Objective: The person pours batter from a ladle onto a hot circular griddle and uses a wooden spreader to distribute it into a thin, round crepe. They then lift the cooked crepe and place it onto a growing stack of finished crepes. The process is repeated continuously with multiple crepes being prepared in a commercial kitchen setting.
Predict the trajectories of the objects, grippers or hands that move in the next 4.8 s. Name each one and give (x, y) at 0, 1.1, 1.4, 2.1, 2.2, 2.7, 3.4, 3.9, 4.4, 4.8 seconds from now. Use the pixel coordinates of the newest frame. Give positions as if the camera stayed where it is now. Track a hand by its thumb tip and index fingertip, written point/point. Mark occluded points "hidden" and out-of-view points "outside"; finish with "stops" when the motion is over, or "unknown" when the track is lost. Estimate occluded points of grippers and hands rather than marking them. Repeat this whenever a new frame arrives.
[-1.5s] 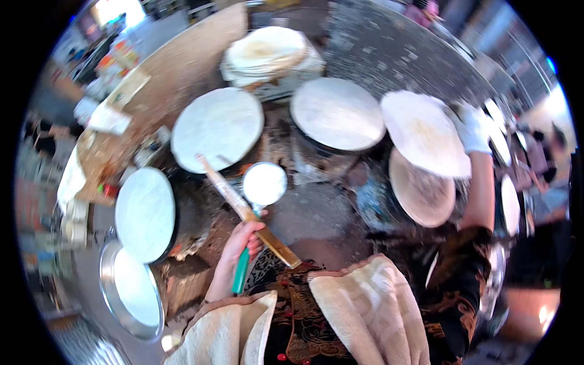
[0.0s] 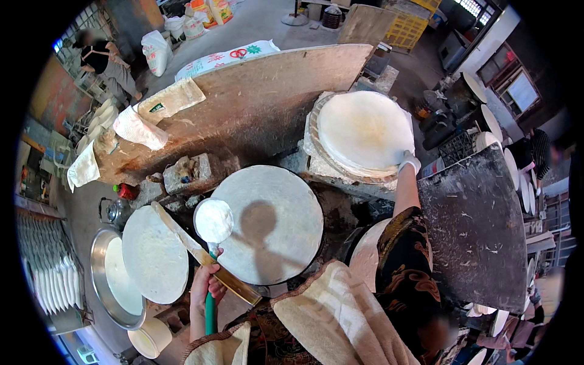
metal ladle with green handle: (213, 245) (130, 288) (140, 303) (71, 278) (53, 277) (80, 289) (143, 299) (360, 364) (404, 359) (421, 350)
long wooden spreader: (204, 257) (103, 266) (146, 292) (95, 289) (78, 284) (84, 271) (274, 301) (367, 362) outside outside
left hand: (215, 264)/(221, 250) (129, 292)/(136, 287) (141, 301)/(145, 303) (73, 278)/(75, 277) (54, 277)/(56, 276) (77, 286)/(80, 290) (139, 303)/(148, 305) outside (403, 361)/(400, 359) (419, 342)/(426, 350)
right hand: (409, 151)/(408, 160) (132, 296)/(135, 284) (150, 291)/(155, 286) (108, 297)/(113, 299) (90, 293)/(95, 292) (99, 278)/(107, 278) (290, 351)/(299, 343) outside outside outside

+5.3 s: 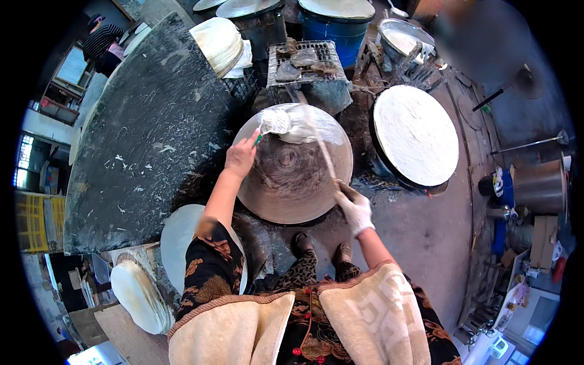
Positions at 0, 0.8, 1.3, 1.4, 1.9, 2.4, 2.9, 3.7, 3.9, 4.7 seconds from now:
metal ladle with green handle: (263, 132) (235, 165) (236, 198) (235, 211) (275, 235) (271, 235) (199, 280) (211, 286) (202, 288) (189, 319)
long wooden spreader: (321, 146) (281, 158) (274, 169) (275, 174) (288, 174) (293, 177) (297, 179) (296, 184) (341, 165) (321, 175)
left hand: (254, 147)/(259, 128) (233, 188)/(229, 166) (241, 218)/(230, 202) (244, 227)/(231, 211) (281, 250)/(269, 239) (279, 248)/(260, 239) (203, 284)/(210, 280) (218, 290)/(213, 277) (206, 295)/(201, 280) (194, 324)/(188, 306)
right hand: (334, 191)/(335, 185) (320, 190)/(320, 184) (322, 181)/(322, 177) (330, 174)/(328, 171) (338, 157)/(331, 156) (329, 145)/(325, 144) (334, 140)/(329, 140) (334, 139)/(334, 138) (378, 133)/(375, 132) (353, 211)/(355, 201)

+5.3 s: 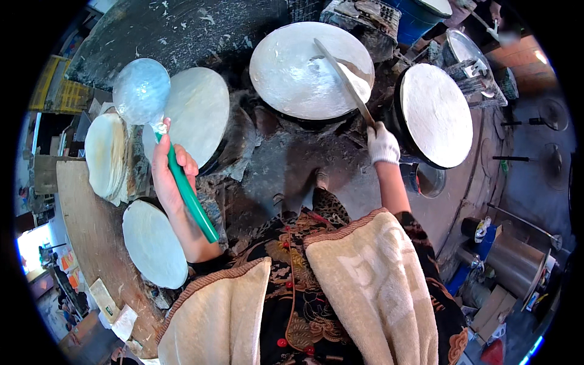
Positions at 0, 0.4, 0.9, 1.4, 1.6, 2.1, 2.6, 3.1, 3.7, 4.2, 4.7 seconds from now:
metal ladle with green handle: (159, 129) (181, 108) (212, 99) (253, 111) (263, 115) (276, 76) (282, 79) (272, 73) (269, 119) (277, 150) (291, 176)
long wooden spreader: (347, 84) (345, 76) (352, 58) (328, 66) (358, 80) (324, 66) (312, 73) (338, 73) (318, 91) (268, 159) (278, 180)
left hand: (161, 137)/(168, 119) (181, 119)/(191, 103) (211, 110)/(220, 97) (252, 116)/(261, 113) (264, 119)/(271, 119) (280, 75)/(279, 81) (289, 79)/(290, 85) (277, 75)/(282, 81) (270, 114)/(277, 122) (281, 160)/(284, 162) (301, 182)/(299, 171)
right hand: (370, 127)/(374, 127) (371, 117)/(375, 116) (372, 98)/(378, 98) (338, 103)/(335, 100) (354, 117)/(353, 113) (348, 102)/(347, 100) (329, 116)/(328, 113) (340, 120)/(340, 113) (330, 152)/(328, 146) (381, 110)/(375, 101) (414, 91)/(413, 88)

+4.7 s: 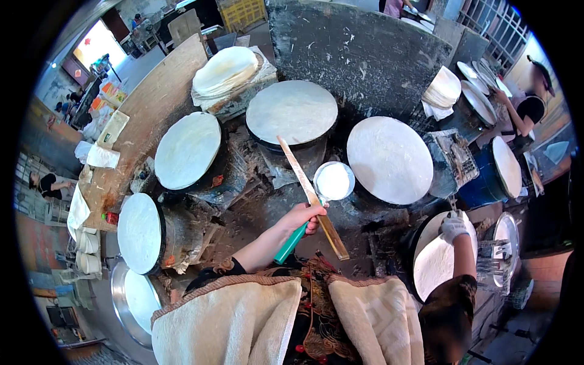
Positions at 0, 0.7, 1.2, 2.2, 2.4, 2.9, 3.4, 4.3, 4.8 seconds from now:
metal ladle with green handle: (321, 203) (267, 188) (185, 196) (157, 196) (158, 198) (155, 222) (158, 307) (100, 321) (99, 329)
long wooden spreader: (312, 197) (257, 190) (178, 199) (154, 205) (156, 205) (151, 227) (137, 289) (118, 306) (87, 299)
thin round crepe: (440, 256) (442, 244) (284, 150) (224, 69) (225, 72) (229, 68) stops
left hand: (324, 211)/(328, 207) (267, 198)/(269, 197) (188, 206)/(184, 212) (160, 205)/(160, 212) (161, 206)/(161, 211) (162, 218)/(165, 220) (159, 304)/(163, 304) (102, 321)/(105, 321) (99, 327)/(101, 327)
right hand: (444, 234)/(445, 232) (479, 226)/(485, 221) (301, 117)/(312, 108) (236, 75)/(232, 72) (237, 83)/(234, 81) (185, 168)/(181, 171) (151, 274)/(151, 270) (128, 302)/(136, 304) (100, 285)/(108, 289)

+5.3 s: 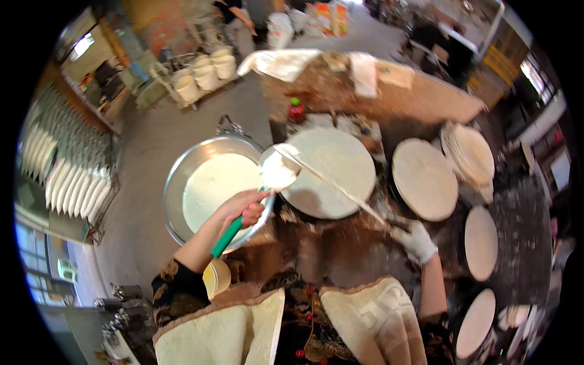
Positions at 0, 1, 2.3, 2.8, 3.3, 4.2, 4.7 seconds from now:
metal ladle with green handle: (266, 188) outside outside outside outside (449, 360) (441, 358)
long wooden spreader: (336, 186) outside outside outside outside outside outside
left hand: (265, 193)/(270, 196) outside outside outside outside (445, 354)/(453, 359) (436, 355)/(446, 356)
right hand: (391, 232)/(385, 221) outside outside outside outside outside outside

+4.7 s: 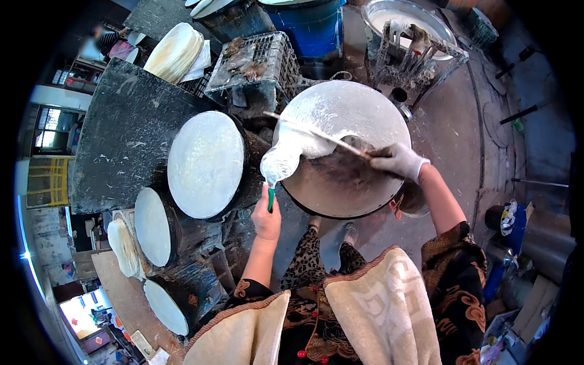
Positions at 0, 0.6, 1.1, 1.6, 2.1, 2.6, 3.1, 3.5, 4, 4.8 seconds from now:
metal ladle with green handle: (273, 183) (300, 224) (216, 208) (200, 226) (193, 219) (179, 227) (175, 231) (194, 218) (205, 208) (240, 205)
long wooden spreader: (321, 134) (320, 160) (332, 155) (330, 140) (394, 182) (337, 175) (350, 167) (320, 174) (372, 160) (400, 156)
left hand: (273, 197)/(264, 182) (294, 234)/(291, 217) (234, 212)/(223, 199) (199, 231)/(202, 219) (194, 222)/(199, 210) (180, 231)/(186, 217) (177, 238)/(183, 219) (194, 227)/(202, 207) (205, 218)/(215, 197) (243, 214)/(254, 199)
right hand: (376, 162)/(371, 153) (382, 162)/(378, 159) (391, 142)/(386, 140) (396, 138)/(390, 134) (439, 217)/(439, 209) (351, 227)/(358, 224) (361, 219)/(368, 215) (347, 223)/(353, 219) (387, 213)/(392, 210) (385, 200)/(393, 189)

